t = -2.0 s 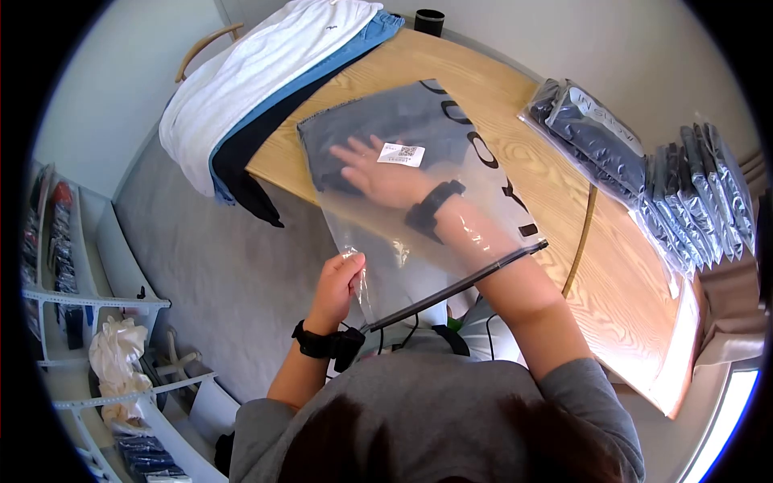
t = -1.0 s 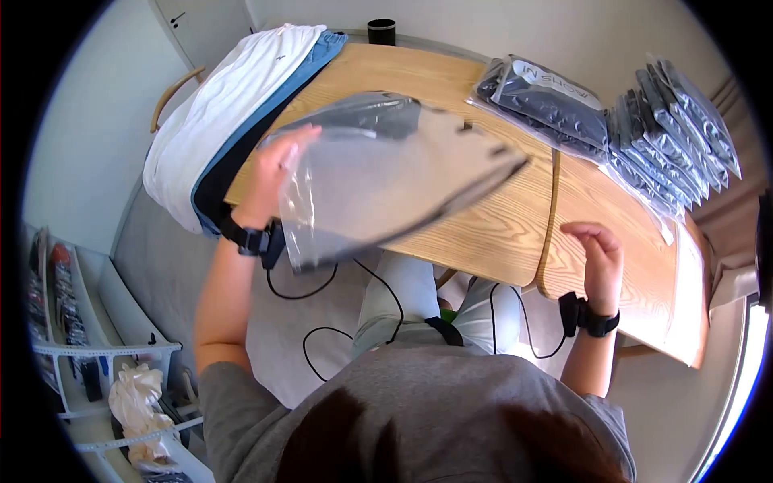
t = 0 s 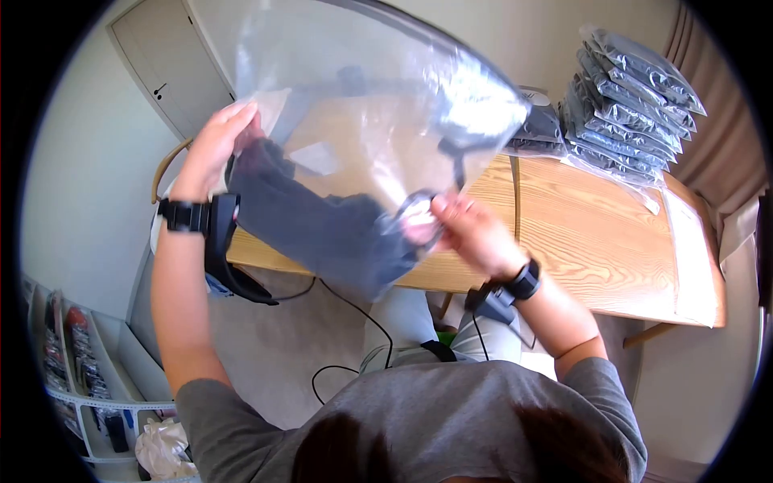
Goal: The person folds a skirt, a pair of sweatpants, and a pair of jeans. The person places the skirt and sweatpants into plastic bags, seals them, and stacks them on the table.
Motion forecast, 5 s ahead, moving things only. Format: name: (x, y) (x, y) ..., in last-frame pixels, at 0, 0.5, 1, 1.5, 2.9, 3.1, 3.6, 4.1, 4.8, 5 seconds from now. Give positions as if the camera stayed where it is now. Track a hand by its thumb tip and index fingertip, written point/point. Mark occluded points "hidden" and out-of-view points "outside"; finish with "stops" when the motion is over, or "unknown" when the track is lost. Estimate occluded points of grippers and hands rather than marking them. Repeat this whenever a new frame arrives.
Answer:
clear zip bag with dark gray skirt: (362, 169) (442, 206) (442, 206) (418, 209) (384, 217) (384, 219) (391, 221) (411, 221) (407, 226) (418, 214)
left hand: (248, 96)/(257, 121) (455, 129)/(469, 102) (426, 268)/(432, 260) (355, 252)/(360, 243) (344, 258)/(308, 224) (343, 257)/(307, 224) (322, 262)/(301, 230) (353, 259)/(335, 226) (339, 280)/(332, 237) (355, 306)/(357, 269)
right hand: (434, 199)/(415, 213) (472, 336)/(456, 323) (536, 224)/(529, 219) (517, 202)/(509, 205) (366, 233)/(345, 211) (367, 248)/(342, 229) (386, 269)/(354, 268) (392, 208)/(377, 188) (496, 236)/(485, 231) (565, 274)/(559, 271)

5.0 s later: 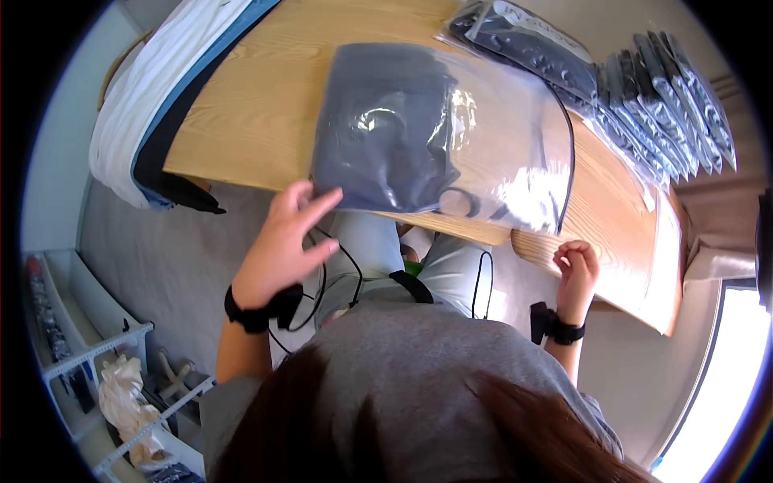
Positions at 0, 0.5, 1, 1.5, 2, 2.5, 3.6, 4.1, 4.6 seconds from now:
clear zip bag with dark gray skirt: (435, 135) (465, 140) (508, 186) (549, 154) (530, 71) (532, 40) (438, 213) (447, 167) (453, 167)
left hand: (330, 244)/(338, 195) (362, 203)/(349, 152) (460, 82)/(449, 75) (492, 56)/(484, 61) outside outside (343, 242)/(359, 229) (328, 154)/(335, 193) (333, 150)/(333, 189)
right hand: (572, 248)/(568, 244) (512, 187)/(500, 187) (580, 224)/(574, 213) (626, 202)/(610, 195) (653, 139)/(628, 128) (659, 109)/(641, 98) (508, 256)/(498, 239) (527, 210)/(515, 233) (442, 218)/(450, 182)

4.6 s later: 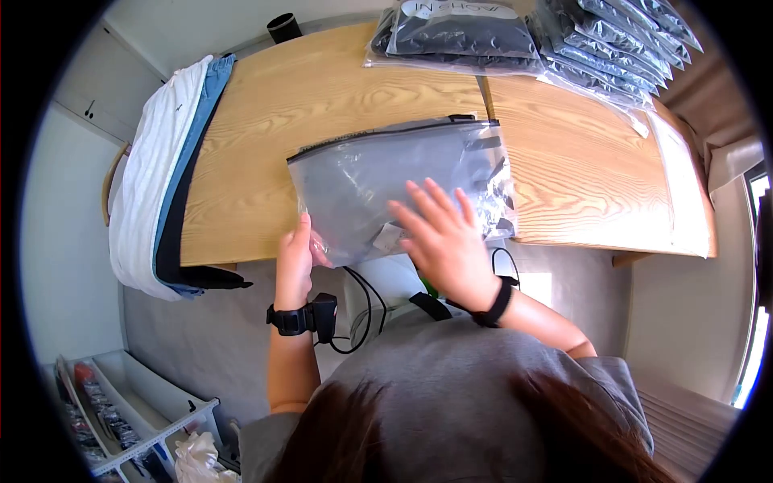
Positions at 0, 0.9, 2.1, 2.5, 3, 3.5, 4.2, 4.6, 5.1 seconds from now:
clear zip bag with dark gray skirt: (401, 187) (387, 179) (387, 182) (391, 182) (392, 173) (393, 181) (383, 159) (370, 138) (394, 174)
left hand: (303, 210)/(315, 243) (373, 237)/(375, 177) (375, 234)/(376, 179) (364, 239)/(365, 186) (368, 230)/(373, 185) (338, 258)/(332, 201) (243, 147)/(253, 146) (298, 184)/(291, 167) (305, 188)/(293, 196)
right hand: (406, 238)/(398, 204) (414, 202)/(405, 166) (418, 200)/(408, 168) (393, 220)/(390, 184) (395, 209)/(393, 176) (457, 216)/(455, 173) (490, 170)/(493, 125) (461, 163)/(462, 140) (483, 149)/(493, 148)

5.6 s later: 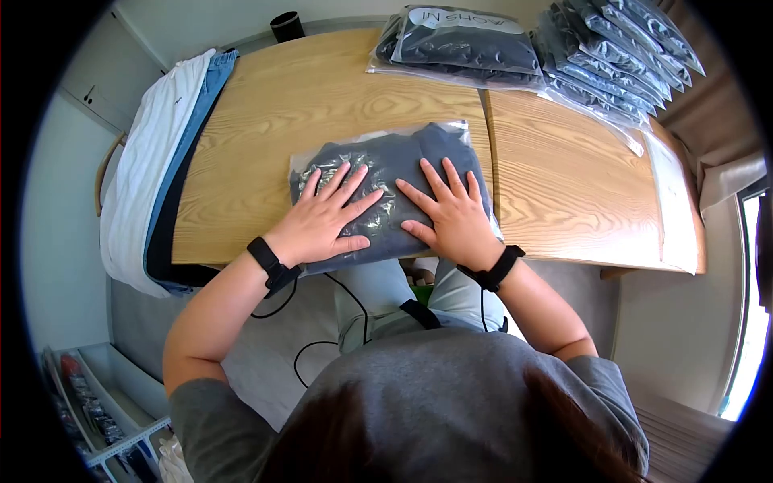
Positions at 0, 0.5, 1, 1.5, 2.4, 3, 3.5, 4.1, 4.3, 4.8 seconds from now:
clear zip bag with dark gray skirt: (391, 196) (387, 188) (392, 192) (389, 197) (376, 212) (397, 186) (404, 99) (473, 25) (474, 23) (468, 27)
left hand: (364, 240)/(377, 188) (367, 240)/(377, 192) (367, 241)/(377, 192) (308, 215)/(297, 199) (299, 239)/(302, 223) (327, 216)/(333, 196) (290, 223)/(297, 223) (303, 225)/(300, 215) (303, 224)/(301, 217) (275, 213)/(272, 201)
right hand: (406, 221)/(401, 180) (405, 219)/(400, 182) (404, 221)/(403, 184) (462, 220)/(490, 170) (464, 213)/(476, 189) (435, 198)/(406, 199) (468, 82)/(439, 78) (488, 29)/(483, 32) (490, 27)/(487, 39) (389, 106)/(384, 109)

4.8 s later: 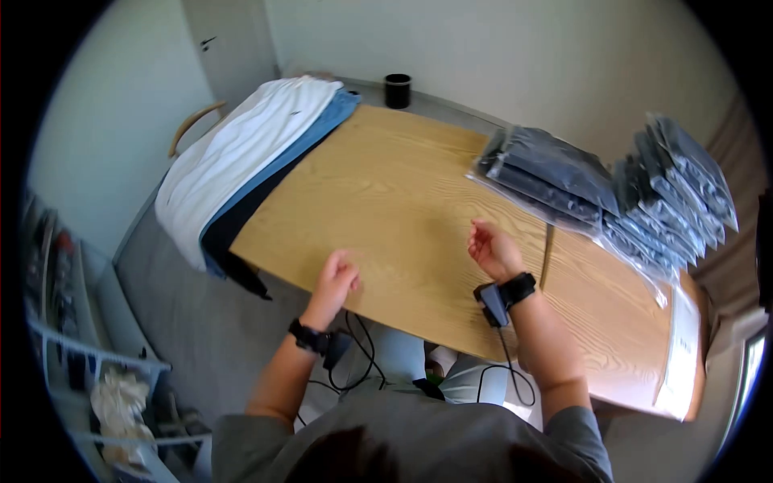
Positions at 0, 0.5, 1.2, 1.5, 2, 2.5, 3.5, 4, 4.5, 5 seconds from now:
white sweatpants: (236, 151) (232, 153) (248, 157) (290, 192) (294, 220) (319, 228) (359, 251) (308, 241) (182, 344) (203, 334)
left hand: (354, 264)/(355, 252) (222, 205)/(212, 198) (241, 217)/(243, 221) (352, 297)/(350, 301) (360, 360)/(367, 345) (316, 341)/(326, 330) (317, 182)/(299, 159) (236, 182)/(232, 158) (74, 400)/(59, 367) (116, 292)/(113, 267)
right hand: (479, 219)/(474, 220) (445, 234)/(435, 233) (438, 240)/(427, 239) (392, 276)/(376, 287) (347, 263)/(324, 277) (409, 319)/(408, 313) (450, 354)/(462, 338) (386, 330)/(391, 325) (274, 336)/(262, 290) (321, 417)/(268, 360)

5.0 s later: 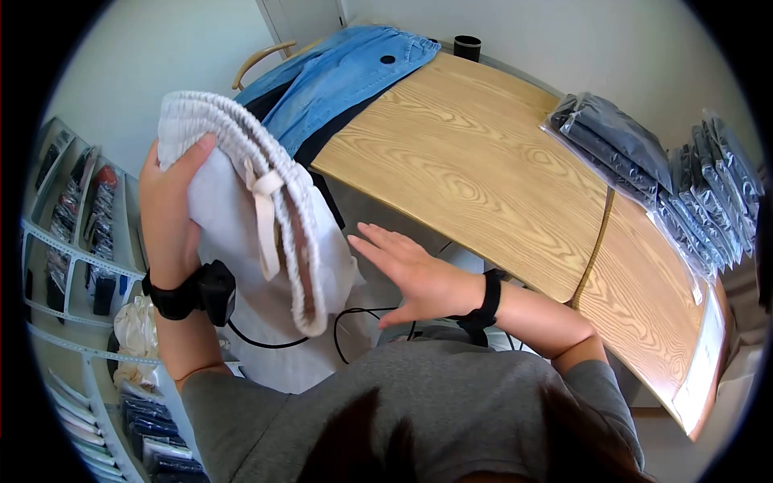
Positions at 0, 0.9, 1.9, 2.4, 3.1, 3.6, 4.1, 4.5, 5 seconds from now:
white sweatpants: (266, 229) (333, 217) (317, 241) (335, 209) (360, 203) (367, 211) (341, 217) (309, 181) (234, 195)
left hand: (205, 133)/(203, 117) (245, 228)/(239, 184) (232, 249)/(227, 209) (258, 159)/(254, 159) (350, 157)/(336, 138) (346, 181)/(345, 150) (333, 191)/(319, 160) (283, 150)/(261, 119) (109, 178)/(90, 164)
right hand: (387, 316)/(352, 236) (413, 166)/(393, 127) (417, 172)/(410, 159) (395, 138)/(396, 121) (358, 165)/(367, 149) (364, 187)/(375, 145) (357, 198)/(365, 151) (340, 218)/(349, 209) (355, 226)/(351, 218)

